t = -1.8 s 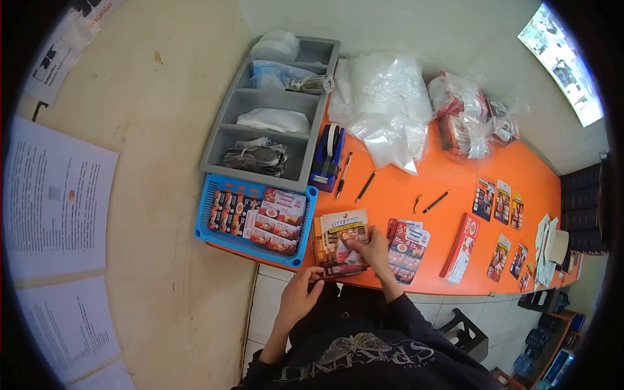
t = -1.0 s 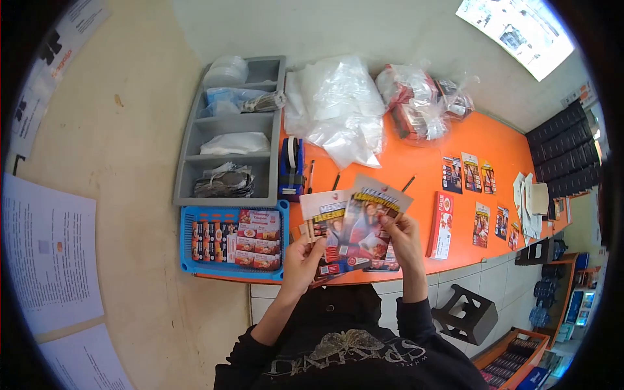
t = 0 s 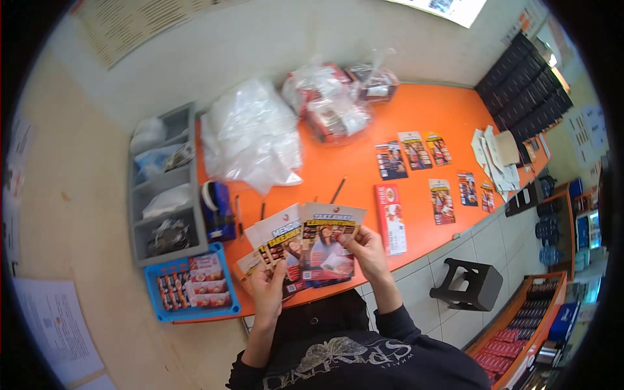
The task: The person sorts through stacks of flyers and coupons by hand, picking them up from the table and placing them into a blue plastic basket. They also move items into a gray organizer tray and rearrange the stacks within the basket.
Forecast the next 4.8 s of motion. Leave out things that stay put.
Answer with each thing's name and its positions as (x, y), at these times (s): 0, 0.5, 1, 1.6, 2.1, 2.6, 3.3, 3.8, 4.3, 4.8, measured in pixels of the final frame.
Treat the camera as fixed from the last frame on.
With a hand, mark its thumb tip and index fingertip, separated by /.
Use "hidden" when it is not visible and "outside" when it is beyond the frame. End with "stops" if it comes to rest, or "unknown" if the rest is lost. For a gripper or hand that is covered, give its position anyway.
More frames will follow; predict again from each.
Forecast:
red FREE coupon stack: (391, 219) (391, 219) (391, 219) (391, 219) (391, 217) (368, 224) (364, 220) stops
beige Takeaway flyers: (331, 242) (446, 214) (441, 200) stops
beige Mending flyers: (280, 249) (373, 222) (416, 222) (411, 230) (432, 218) (406, 212) stops
beige Mending flyers: hidden (268, 277) (268, 277) (268, 277) (268, 277) (268, 277) (266, 276) (288, 261) (313, 241) (332, 238)
orange and navy Takeaway flyers: hidden hidden hidden hidden hidden hidden hidden (251, 282) (252, 285) (279, 271)
left hand: (282, 262)/(282, 256) (370, 230)/(369, 224) (410, 224)/(409, 222) (399, 232)/(400, 231) (405, 216)/(392, 191) (386, 218)/(366, 195) (274, 307)/(262, 295) (250, 298)/(244, 286) (243, 290)/(249, 284) (270, 274)/(275, 272)
right hand: (342, 236)/(340, 232) (456, 213)/(457, 211) (431, 216)/(426, 210) (424, 220)/(419, 207) (438, 220)/(438, 205) (413, 212)/(416, 197) (286, 272)/(291, 250) (289, 261)/(287, 257) (319, 239)/(315, 236) (348, 239)/(345, 224)

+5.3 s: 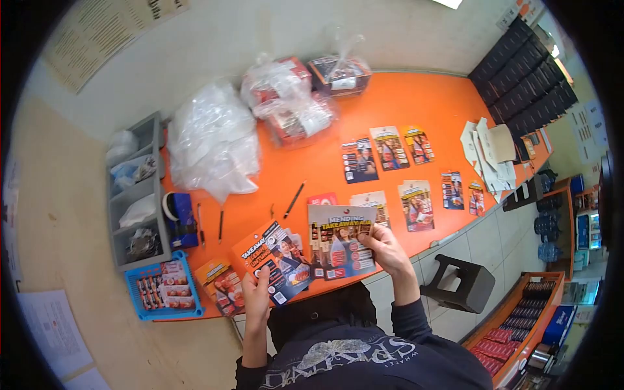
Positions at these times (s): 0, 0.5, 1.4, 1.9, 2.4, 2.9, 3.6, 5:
beige Mending flyers: (341, 242) (389, 225) (382, 233) (421, 218) (373, 218) (367, 206) stops
orange and navy Takeaway flyers: (276, 261) (331, 252) (341, 257) (316, 262) (326, 257) (401, 228) (408, 219) (396, 238)
left hand: (266, 267)/(266, 260) (346, 249)/(347, 255) (330, 255)/(329, 272) (302, 262)/(305, 272) (313, 259)/(314, 263) (350, 260)/(355, 252) (336, 260)/(339, 257) (337, 255)/(333, 242)
right hand: (359, 236)/(354, 230) (403, 221)/(399, 215) (397, 230)/(389, 225) (429, 219)/(430, 210) (385, 212)/(397, 196) (409, 226)/(408, 222) (416, 217)/(410, 214) (405, 232)/(401, 224)

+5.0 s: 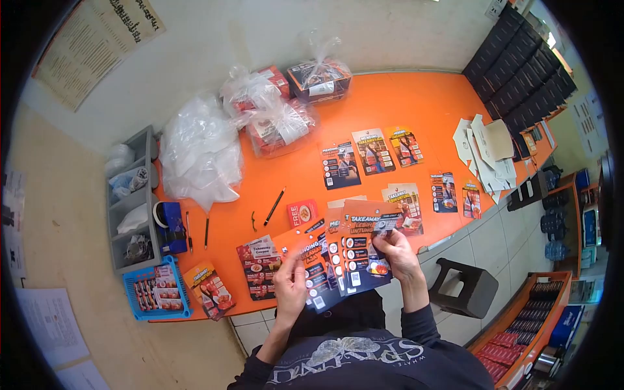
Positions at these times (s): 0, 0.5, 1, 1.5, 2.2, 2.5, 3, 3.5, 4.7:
orange and navy Takeaway flyers: (367, 246) (369, 247) (375, 259) (350, 268) (358, 265) (402, 250) (350, 266) (415, 232) (444, 194)
orange and navy Mending flyers: (310, 268) (320, 278) (323, 277) (298, 272) (285, 271) (281, 267) (292, 267) (380, 246) (423, 228)
left hand: (301, 262)/(298, 249) (306, 272)/(313, 278) (304, 279)/(306, 280) (309, 286)/(314, 284) (310, 281)/(312, 277) (297, 275)/(301, 280) (313, 280)/(307, 292) (384, 241)/(384, 243) (427, 230)/(408, 207)
right hand: (375, 239)/(373, 230) (384, 245)/(384, 239) (383, 259)/(380, 248) (367, 266)/(367, 258) (372, 270)/(370, 258) (407, 252)/(405, 246) (366, 266)/(363, 261) (441, 222)/(436, 221) (454, 191)/(465, 174)

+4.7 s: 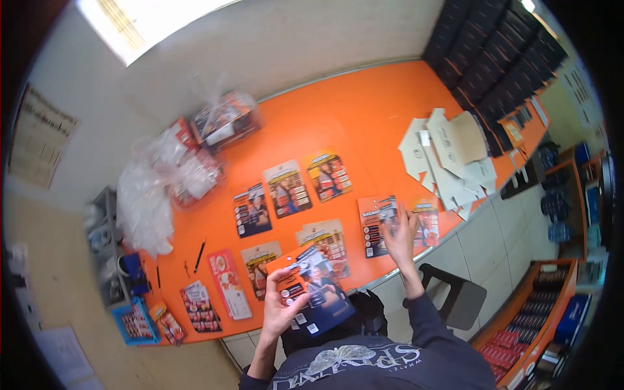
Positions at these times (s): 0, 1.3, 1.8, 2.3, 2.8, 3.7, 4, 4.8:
orange and navy Mending flyers: (312, 291) (239, 313) (253, 209) stops
orange Takeaway flyers: (168, 323) (168, 323) (168, 323) (167, 322) (167, 319) (160, 323) (155, 330) (158, 315)
yellow Mending flyers: hidden hidden hidden hidden hidden (141, 331) (133, 335) (129, 335)
beige Takeaway flyers: hidden hidden hidden hidden hidden (137, 330) (128, 332) (124, 333)
left hand: (309, 297)/(287, 271) (223, 320)/(213, 300) (165, 317)/(149, 309) (168, 344)/(159, 337) (155, 343)/(149, 334) (147, 342)/(147, 330) (139, 343)/(137, 334) (137, 343)/(134, 335)
right hand: (380, 229)/(396, 207) (240, 318)/(242, 304) (255, 201)/(260, 184) (164, 325)/(164, 308) (169, 315)/(169, 310) (154, 326)/(153, 313) (150, 332)/(150, 324) (150, 323)/(149, 311)

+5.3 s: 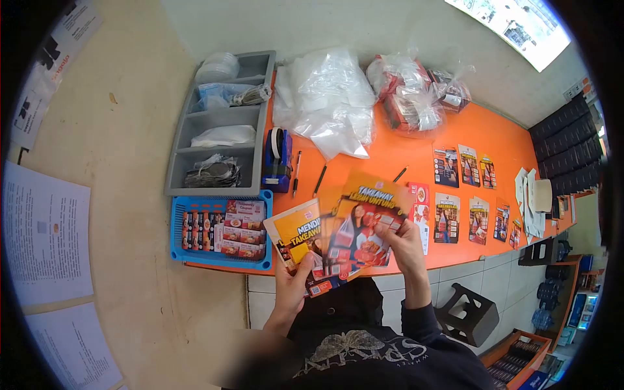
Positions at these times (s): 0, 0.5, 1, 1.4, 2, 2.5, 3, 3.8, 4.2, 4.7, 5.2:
orange Takeaway flyers: (367, 222) (390, 220) (435, 228) (491, 219) (503, 216) (515, 242) (505, 252) (518, 232) stops
yellow Mending flyers: (306, 247) (327, 247) (410, 236) (482, 212) (496, 200) (507, 215) (510, 211) (512, 207) (523, 222) stops
beige Takeaway flyers: (274, 236) (283, 235) hidden hidden hidden hidden hidden hidden (498, 214) (498, 221) (490, 216)
left hand: (310, 256)/(303, 242) (318, 257)/(304, 237) (397, 250)/(403, 242) (472, 230)/(469, 233) (487, 220)/(483, 226) (487, 222)/(484, 223) (486, 208)/(485, 210) (489, 217)/(485, 201) (507, 229)/(499, 209) (497, 221)/(496, 221) (492, 225)/(491, 218)
right hand: (380, 226)/(378, 218) (405, 228)/(399, 214) (448, 233)/(444, 225) (501, 220)/(499, 215) (514, 218)/(507, 208) (521, 245)/(521, 239) (509, 252)/(512, 250) (524, 235)/(532, 227) (512, 229)/(506, 225) (523, 221)/(520, 217) (517, 221)/(514, 215)

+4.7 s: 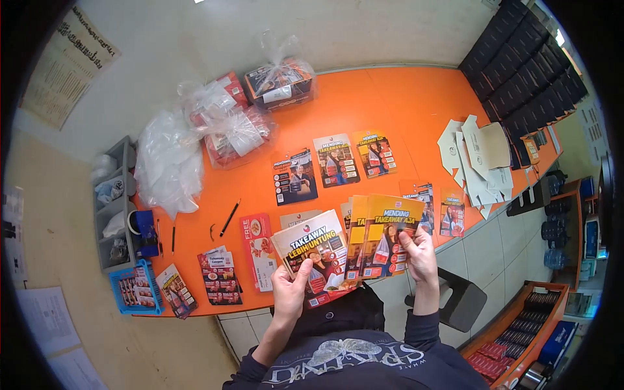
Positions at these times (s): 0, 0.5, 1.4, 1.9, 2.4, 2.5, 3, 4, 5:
yellow Mending flyers: (386, 236) (354, 253) (359, 248) (408, 223) (371, 249) (367, 247) (413, 127) (376, 153) (376, 153)
beige Takeaway flyers: (315, 258) (306, 251) (326, 274) (331, 253) (333, 257) (329, 253) (301, 231) (352, 219) (398, 239)
left hand: (308, 261)/(313, 258) (310, 264)/(315, 251) (329, 262)/(329, 260) (316, 255)/(316, 259) (345, 267)/(346, 266) (345, 264)/(344, 264) (299, 231)/(301, 230) (301, 253)/(307, 257) (292, 270)/(299, 275)
right hand: (402, 233)/(399, 226) (377, 241)/(374, 230) (382, 243)/(380, 231) (421, 222)/(420, 213) (388, 239)/(386, 228) (381, 240)/(378, 229) (418, 135)/(421, 129) (370, 207)/(366, 202) (406, 234)/(411, 217)

